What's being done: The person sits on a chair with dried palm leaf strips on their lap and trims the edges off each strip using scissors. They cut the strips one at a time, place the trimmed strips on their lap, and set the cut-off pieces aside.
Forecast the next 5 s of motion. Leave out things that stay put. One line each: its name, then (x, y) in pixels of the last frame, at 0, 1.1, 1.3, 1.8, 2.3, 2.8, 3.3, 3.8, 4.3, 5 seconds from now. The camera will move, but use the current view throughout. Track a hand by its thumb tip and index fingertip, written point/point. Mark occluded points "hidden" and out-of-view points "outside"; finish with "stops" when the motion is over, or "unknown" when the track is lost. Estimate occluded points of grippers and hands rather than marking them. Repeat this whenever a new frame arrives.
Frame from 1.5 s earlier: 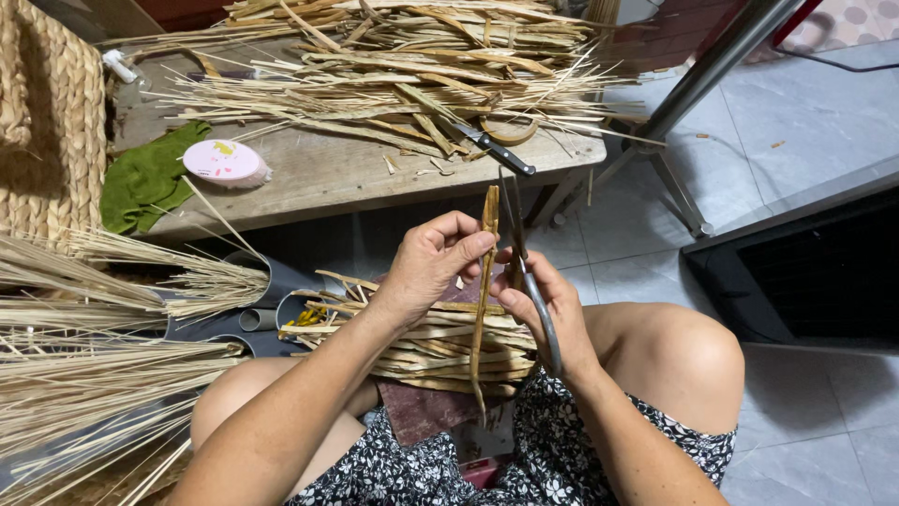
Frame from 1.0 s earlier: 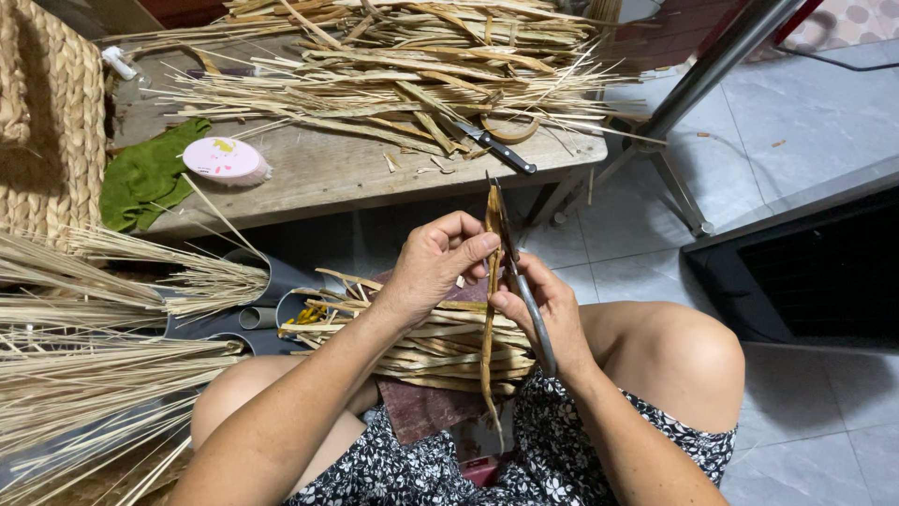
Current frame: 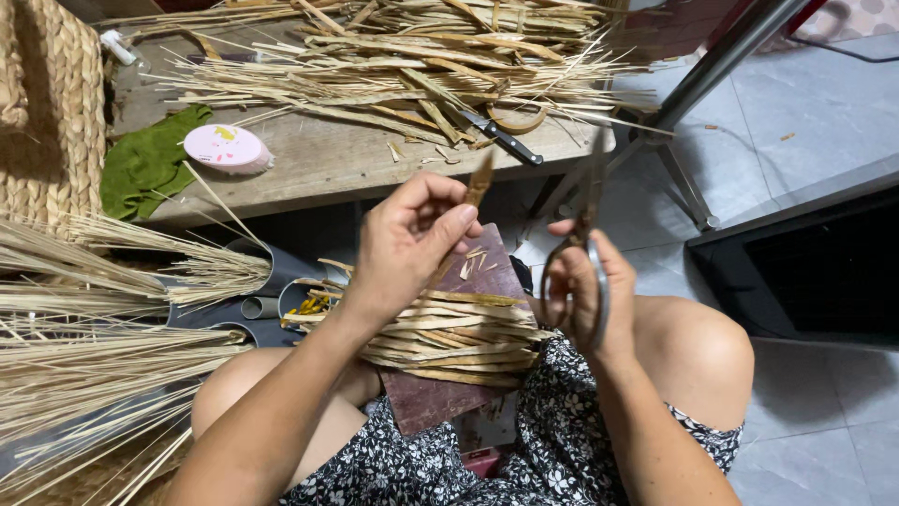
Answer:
large metal scissors: (584, 236) (611, 209) (603, 208) (605, 212) (598, 219) (605, 219) (556, 238) (578, 229) (596, 235) (521, 263)
golden-brown dried leaf strip: (452, 246) (443, 278) (443, 278) (443, 278) (443, 278) hidden hidden hidden hidden hidden
pale tan dried leaf strip: hidden hidden hidden (446, 66) outside (504, 293) (512, 324) (496, 342) (515, 313) (507, 305)
left hand: (473, 213)/(475, 206) (431, 59)/(430, 34) (433, 47)/(447, 2) (427, 72)/(431, 67) outside (509, 303)/(512, 305) (491, 245)/(496, 226) (512, 259)/(510, 258) (517, 261)/(517, 262) (499, 248)/(495, 250)
right hand: (566, 249)/(554, 233) (600, 220)/(586, 209) (590, 218)/(576, 209) (593, 221)/(575, 214) (581, 229)/(568, 217) (560, 247)/(579, 205) (513, 279)/(530, 238) (529, 263)/(551, 216) (553, 257)/(564, 220) (496, 298)/(512, 247)

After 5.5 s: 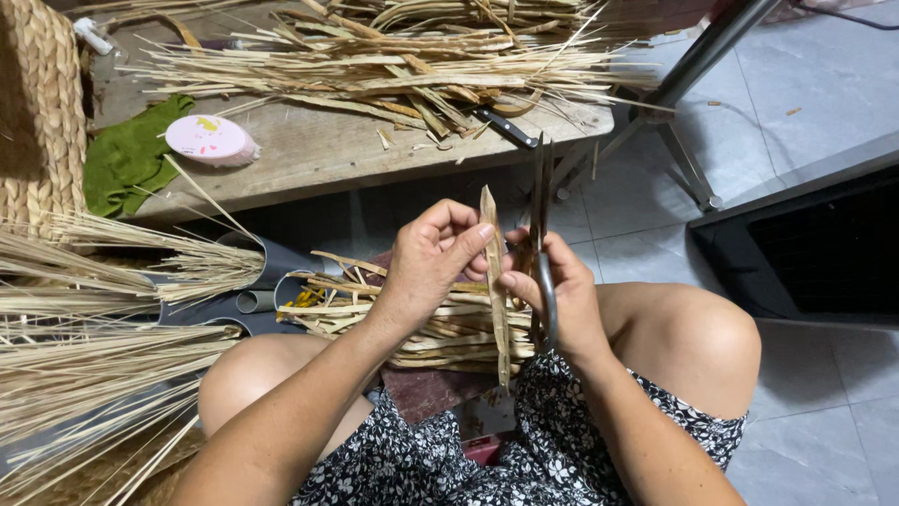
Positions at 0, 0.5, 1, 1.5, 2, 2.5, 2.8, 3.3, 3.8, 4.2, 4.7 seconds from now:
large metal scissors: (538, 246) (540, 245) (510, 254) (528, 254) (666, 205) (675, 177) (642, 201) (606, 200) (584, 218) (528, 248) (524, 247)
pale tan dried leaf strip: (497, 292) (500, 287) (487, 305) (495, 299) (308, 127) (443, 321) (457, 331) (457, 331) (457, 331) hidden hidden
cream and brown dried leaf strip: hidden hidden hidden hidden hidden hidden hidden (439, 65) (444, 141) (497, 305) (515, 317)
left hand: (486, 229)/(487, 229) (487, 228)/(490, 227) (481, 223)/(482, 219) (487, 225)/(484, 222) (339, 141)/(332, 146) (502, 293)/(499, 271) (436, 92)/(434, 91) (470, 70)/(473, 62) (441, 102)/(433, 74) (493, 242)/(489, 231) (508, 246)/(505, 234)
right hand: (505, 277)/(513, 240) (511, 270)/(506, 243) (491, 292)/(495, 255) (507, 277)/(505, 263) (674, 209)/(637, 199) (680, 189)/(637, 183) (636, 209)/(608, 200) (590, 210)/(574, 203) (556, 246)/(566, 201) (499, 290)/(520, 224) (498, 297)/(523, 230)

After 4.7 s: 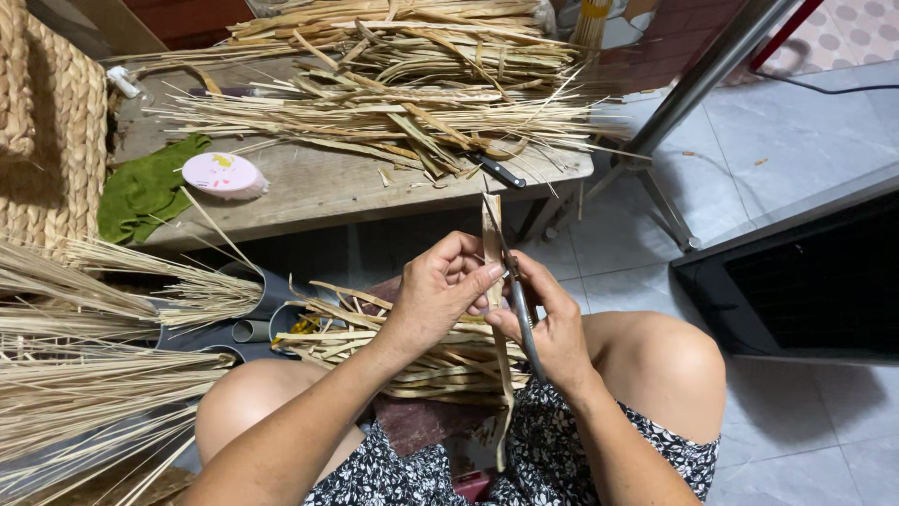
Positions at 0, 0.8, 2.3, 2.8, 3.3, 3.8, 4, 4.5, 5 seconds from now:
large metal scissors: (511, 271) (516, 275) (505, 282) (570, 259) (623, 234) (599, 241) (584, 238) (582, 245) (557, 249)
cream and brown dried leaf strip: (500, 323) (496, 312) (488, 319) (443, 279) (432, 311) (439, 306) stops
long tan dried leaf strip: hidden hidden hidden hidden hidden hidden hidden (435, 77) (391, 43)
left hand: (497, 268)/(494, 258) (491, 274)/(500, 259) (483, 263)/(474, 266) (451, 257)/(448, 249) (472, 346)/(482, 335) (429, 79)/(431, 80) (439, 77)/(441, 80) (436, 82)/(441, 73) (404, 49)/(395, 42)
right hand: (487, 317)/(511, 256) (493, 312)/(497, 264) (490, 315)/(490, 281) (555, 276)/(543, 254) (622, 249)/(598, 228) (584, 257)/(572, 239) (570, 253)/(559, 237) (569, 261)/(557, 241) (542, 269)/(530, 247)

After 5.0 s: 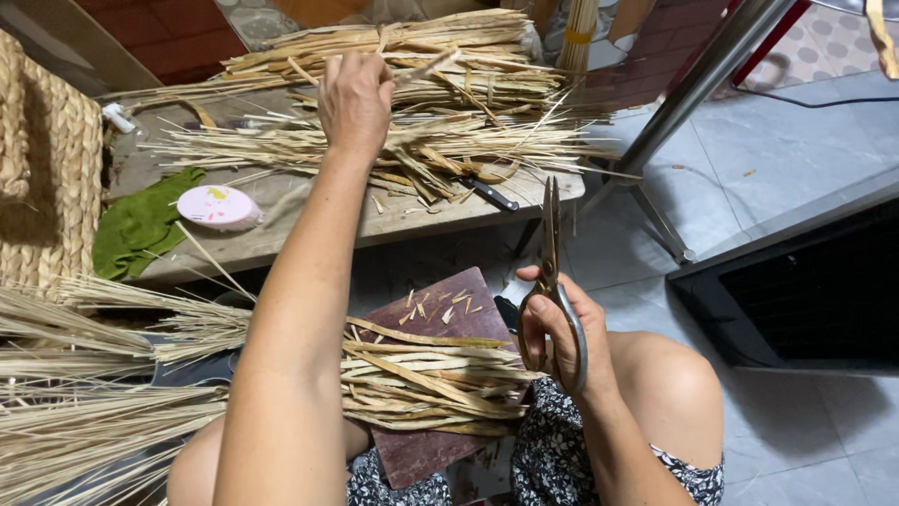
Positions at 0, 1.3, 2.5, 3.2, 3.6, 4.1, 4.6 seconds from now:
large metal scissors: (549, 278) (597, 278) (517, 302) (523, 298) (504, 308) stops
long tan dried leaf strip: (379, 80) (521, 345) (502, 336) (508, 373) (493, 372) stops
curved beige dried leaf strip: (320, 166) (352, 171) stops
left hand: (392, 85)/(383, 79) (522, 313)/(518, 315) (494, 285)/(492, 290) (498, 294)/(505, 290) (482, 277)/(485, 275) (485, 280)/(488, 280) (488, 283)/(489, 284)
right hand: (535, 299)/(523, 277) (560, 297)/(573, 261) (492, 335)/(506, 294) (508, 338)/(498, 307) (489, 345)/(492, 302) (487, 343)/(490, 308) (490, 340)/(488, 314)

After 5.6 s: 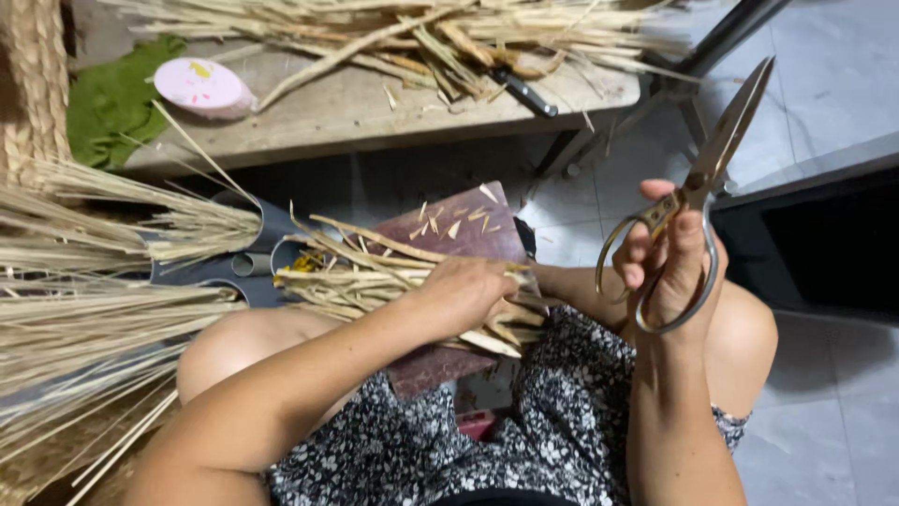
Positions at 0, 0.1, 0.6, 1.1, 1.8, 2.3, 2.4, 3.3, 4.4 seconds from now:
large metal scissors: (691, 197) (691, 194) (639, 189) (633, 193) (669, 198) (626, 212) (568, 227) (539, 229) (545, 229)
curved beige dried leaf strip: hidden hidden (352, 49) (405, 1) (536, 277) (520, 253) (517, 245) (520, 253) (513, 260)
left hand: (509, 310)/(512, 294) (499, 293)/(506, 270) (418, 12)/(415, 1) outside (555, 278)/(547, 268) (536, 218)/(531, 221) (524, 199)/(520, 201) (523, 203)/(516, 208) (517, 197)/(515, 197)
right hand: (699, 213)/(652, 191) (698, 214)/(649, 190) (631, 202)/(604, 188) (621, 206)/(599, 192) (592, 226)/(630, 182) (574, 236)/(593, 193) (533, 259)/(558, 205) (511, 267)/(527, 222) (519, 265)/(526, 220)

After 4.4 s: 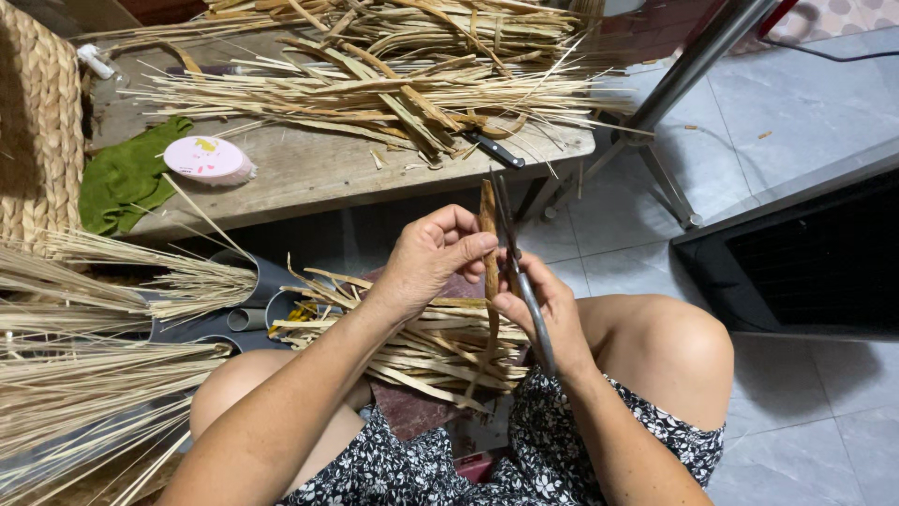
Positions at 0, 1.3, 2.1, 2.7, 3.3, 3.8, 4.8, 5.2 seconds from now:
large metal scissors: (514, 264) (629, 229) (602, 225) (603, 231) (591, 236) (530, 253) (536, 259) (541, 254)
curved beige dried leaf strip: (492, 295) (425, 311) hidden hidden hidden hidden hidden hidden
yellowish dried leaf strip: hidden hidden (398, 79) (434, 132) (513, 290) (486, 274) (496, 274) (522, 281)
left hand: (487, 238)/(486, 238) (495, 318)/(493, 308) (421, 68)/(423, 65) (456, 110)/(443, 114) (520, 290)/(508, 277) (490, 239)/(484, 240) (492, 244)/(495, 249) (507, 259)/(511, 240)
right hand: (494, 297)/(498, 257) (626, 244)/(599, 226) (597, 239)/(575, 226) (584, 242)/(573, 226) (538, 265)/(557, 227) (503, 295)/(519, 247) (505, 290)/(512, 264) (500, 288)/(507, 256)

